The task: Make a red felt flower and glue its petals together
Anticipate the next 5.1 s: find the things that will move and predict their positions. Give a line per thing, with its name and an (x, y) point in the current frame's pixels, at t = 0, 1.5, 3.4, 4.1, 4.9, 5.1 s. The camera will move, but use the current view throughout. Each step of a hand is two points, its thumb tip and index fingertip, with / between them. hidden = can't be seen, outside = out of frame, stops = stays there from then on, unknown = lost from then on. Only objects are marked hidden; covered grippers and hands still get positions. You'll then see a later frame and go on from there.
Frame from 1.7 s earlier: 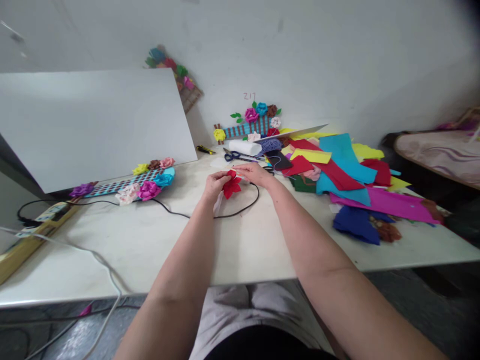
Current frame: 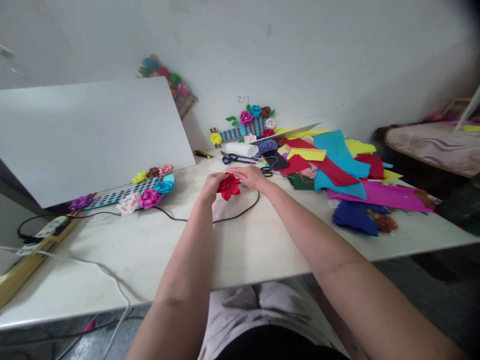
right hand: (233, 175)/(226, 171) (238, 178)/(227, 173) (240, 177)/(230, 175) (242, 177)/(230, 176) (236, 177)/(233, 179) (235, 177)/(232, 179)

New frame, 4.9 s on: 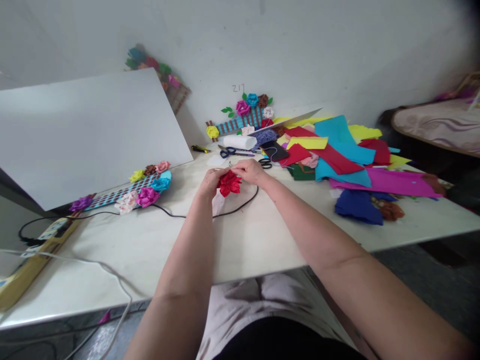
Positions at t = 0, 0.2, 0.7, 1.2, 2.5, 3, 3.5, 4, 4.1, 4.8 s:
red felt flower: (229, 183) (229, 183) (228, 182) (229, 184) (228, 180) (229, 180) (228, 179) (226, 175) (226, 173) (228, 170)
right hand: (232, 170)/(230, 173) (232, 170)/(230, 173) (233, 172)/(231, 175) (232, 172)/(231, 176) (234, 172)/(229, 171) (234, 171)/(229, 170) (233, 170)/(229, 169) (232, 166)/(228, 165) (233, 166)/(229, 164) (235, 164)/(230, 162)

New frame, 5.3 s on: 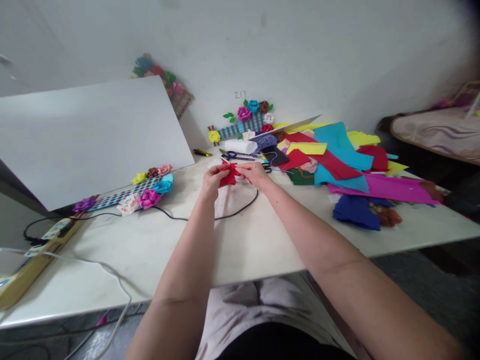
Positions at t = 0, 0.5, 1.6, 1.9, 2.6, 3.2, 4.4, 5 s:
left hand: (231, 171)/(228, 166) (228, 173)/(228, 168) (225, 173)/(225, 169) (225, 173)/(225, 169) (227, 173)/(224, 174) (225, 175)/(223, 176) (230, 167)/(226, 177) (230, 171)/(229, 175)

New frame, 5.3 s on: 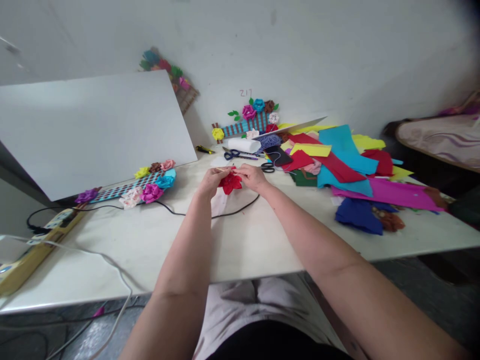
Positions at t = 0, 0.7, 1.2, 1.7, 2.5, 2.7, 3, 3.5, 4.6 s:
left hand: (234, 169)/(231, 176) (229, 166)/(223, 163) (235, 171)/(228, 161) stops

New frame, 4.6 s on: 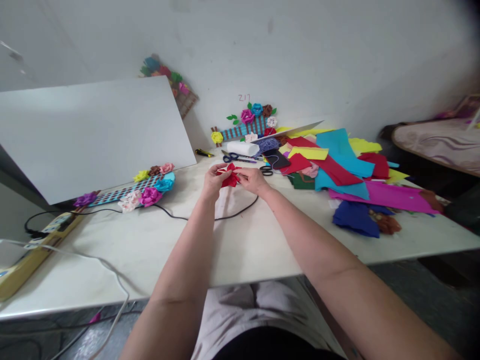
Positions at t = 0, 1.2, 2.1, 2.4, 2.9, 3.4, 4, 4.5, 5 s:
red felt flower: (229, 176) (228, 176) (228, 176) (227, 177) (228, 176) (228, 174) (228, 174) (228, 173) (221, 170)
left hand: (234, 170)/(227, 166) (229, 174)/(223, 165) (226, 172)/(222, 165) (226, 172)/(223, 166) (230, 172)/(223, 166) (230, 172)/(223, 165) (230, 172)/(222, 165) (230, 171)/(221, 165) (224, 169)/(214, 165)
right hand: (238, 177)/(230, 173) (237, 175)/(229, 175) (238, 173)/(231, 170) (238, 172)/(231, 171) (238, 173)/(230, 171) (239, 174)/(231, 170) (240, 175)/(233, 170) (239, 175)/(233, 166) (240, 174)/(240, 171)

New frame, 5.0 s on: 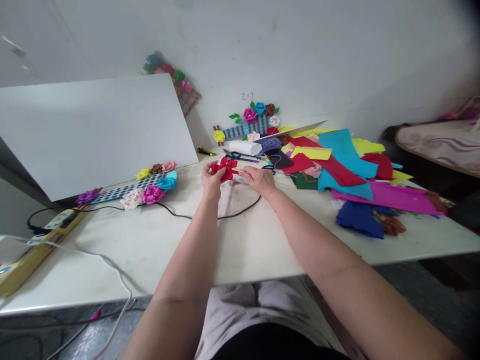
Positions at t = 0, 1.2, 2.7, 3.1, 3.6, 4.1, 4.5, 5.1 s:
white hot glue gun: (237, 179) (235, 179) (253, 164) (253, 164) (253, 164) (254, 161) (251, 162) (249, 162)
left hand: (227, 167)/(216, 163) (224, 168)/(214, 163) (223, 170)/(220, 167) (224, 171)/(220, 166) (223, 170)/(221, 167) (227, 170)/(224, 167) stops
right hand: (243, 173)/(242, 170) (246, 184)/(240, 175) (247, 176)/(254, 179) (249, 176)/(254, 179) (248, 176)/(255, 180) (246, 168)/(253, 176) (242, 171)/(247, 178) (241, 171)/(247, 180)

